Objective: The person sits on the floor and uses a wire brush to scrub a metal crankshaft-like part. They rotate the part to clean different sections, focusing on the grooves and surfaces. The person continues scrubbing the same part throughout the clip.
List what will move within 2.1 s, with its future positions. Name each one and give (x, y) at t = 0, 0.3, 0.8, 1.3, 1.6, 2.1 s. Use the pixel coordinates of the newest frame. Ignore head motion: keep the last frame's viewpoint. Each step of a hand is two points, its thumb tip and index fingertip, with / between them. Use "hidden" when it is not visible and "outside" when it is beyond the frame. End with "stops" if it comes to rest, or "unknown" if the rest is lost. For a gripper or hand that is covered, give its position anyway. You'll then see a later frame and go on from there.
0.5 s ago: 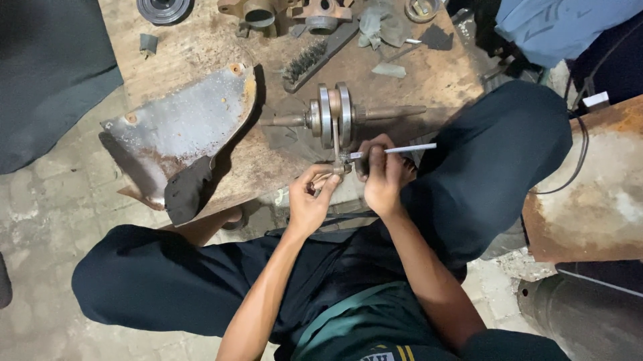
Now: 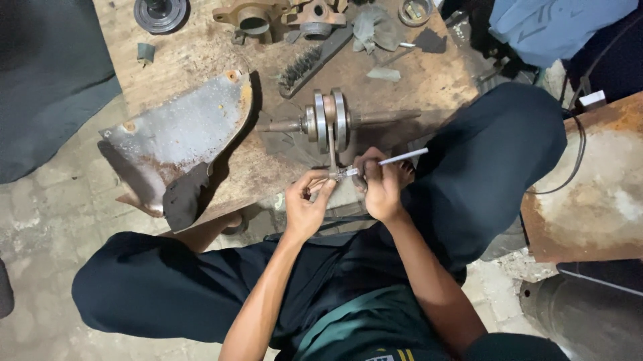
left hand: (331, 181)/(332, 176) (331, 181)/(333, 178) (331, 180)/(334, 176) (317, 176)/(334, 176) (297, 173)/(333, 172) (296, 171)/(331, 172)
right hand: (365, 158)/(358, 175) (368, 155)/(362, 174) (370, 150)/(363, 169) (374, 148)/(356, 164) (366, 150)/(351, 169) (358, 151)/(350, 171)

